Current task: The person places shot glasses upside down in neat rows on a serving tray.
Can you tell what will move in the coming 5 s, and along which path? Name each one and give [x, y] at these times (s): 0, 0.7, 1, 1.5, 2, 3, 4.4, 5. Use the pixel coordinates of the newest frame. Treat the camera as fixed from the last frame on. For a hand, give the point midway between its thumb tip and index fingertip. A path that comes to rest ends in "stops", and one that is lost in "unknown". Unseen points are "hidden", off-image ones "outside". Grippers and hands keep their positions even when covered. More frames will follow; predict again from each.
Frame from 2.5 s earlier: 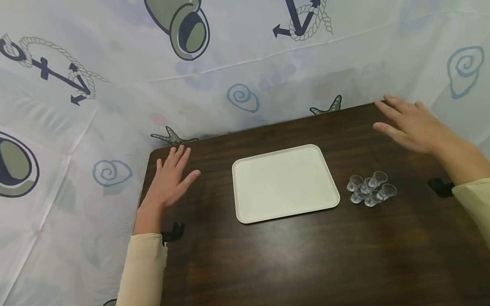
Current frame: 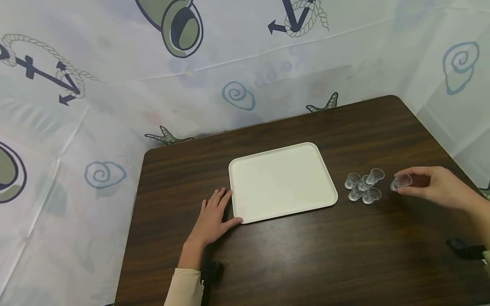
clear shot glass: [401, 182] [377, 146] [351, 141] [320, 148] [307, 158] hidden [305, 158] [305, 158]
right hand: [390, 183] [367, 150] [340, 145] [312, 150] [305, 154] [299, 161] [321, 146] [370, 167]

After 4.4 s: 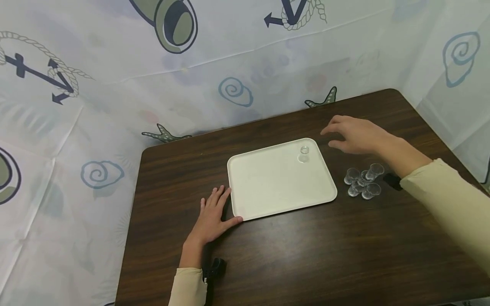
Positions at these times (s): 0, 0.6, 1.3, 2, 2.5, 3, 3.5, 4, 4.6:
clear shot glass: [374, 172] [374, 172] [374, 172] [388, 157] [377, 133] [334, 146] [314, 162] hidden hidden
right hand: [319, 142] [369, 162] [364, 174] [376, 159] [369, 135] [328, 148] [309, 160] [310, 168] [309, 169]

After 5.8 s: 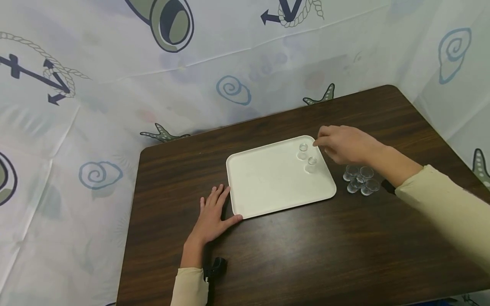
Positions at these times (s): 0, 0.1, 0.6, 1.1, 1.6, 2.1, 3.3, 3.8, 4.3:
clear shot glass: [364, 174] [364, 174] [364, 174] [364, 176] [363, 176] [373, 166] [314, 143] [290, 153] hidden
right hand: [314, 149] [324, 145] [361, 159] [356, 177] [354, 179] [362, 169] [308, 144] [289, 152] [289, 159]

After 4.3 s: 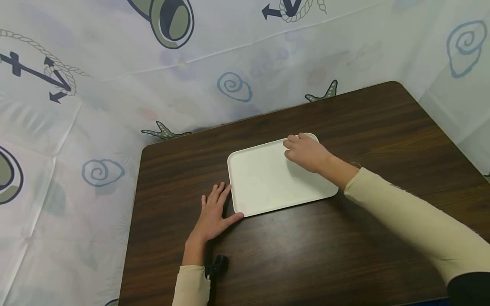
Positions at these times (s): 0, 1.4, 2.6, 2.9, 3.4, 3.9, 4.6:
clear shot glass: [372, 186] [372, 186] [372, 186] [372, 185] [372, 184] [384, 170] [367, 138]
right hand: [290, 156] [289, 157] [366, 168] [365, 184] [361, 187] [374, 174] [362, 141]

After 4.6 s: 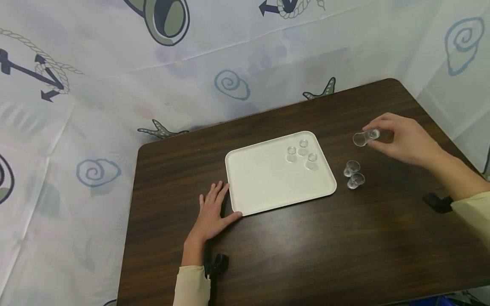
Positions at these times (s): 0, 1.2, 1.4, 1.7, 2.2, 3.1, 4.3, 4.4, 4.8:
clear shot glass: [366, 137] [301, 167] [300, 169] hidden hidden hidden [300, 169] stops
right hand: [360, 140] [304, 162] [302, 164] [299, 168] [297, 171] [293, 169] [354, 166] [353, 167] [346, 170]

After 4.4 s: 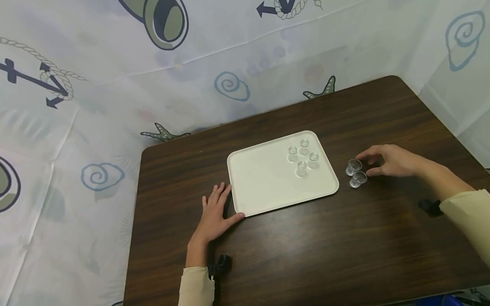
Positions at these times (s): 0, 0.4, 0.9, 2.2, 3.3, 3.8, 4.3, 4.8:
clear shot glass: [353, 167] [353, 167] [354, 167] [343, 132] hidden hidden hidden hidden
right hand: [354, 166] [348, 168] [346, 169] [336, 135] [277, 158] [276, 164] [276, 165] [272, 160]

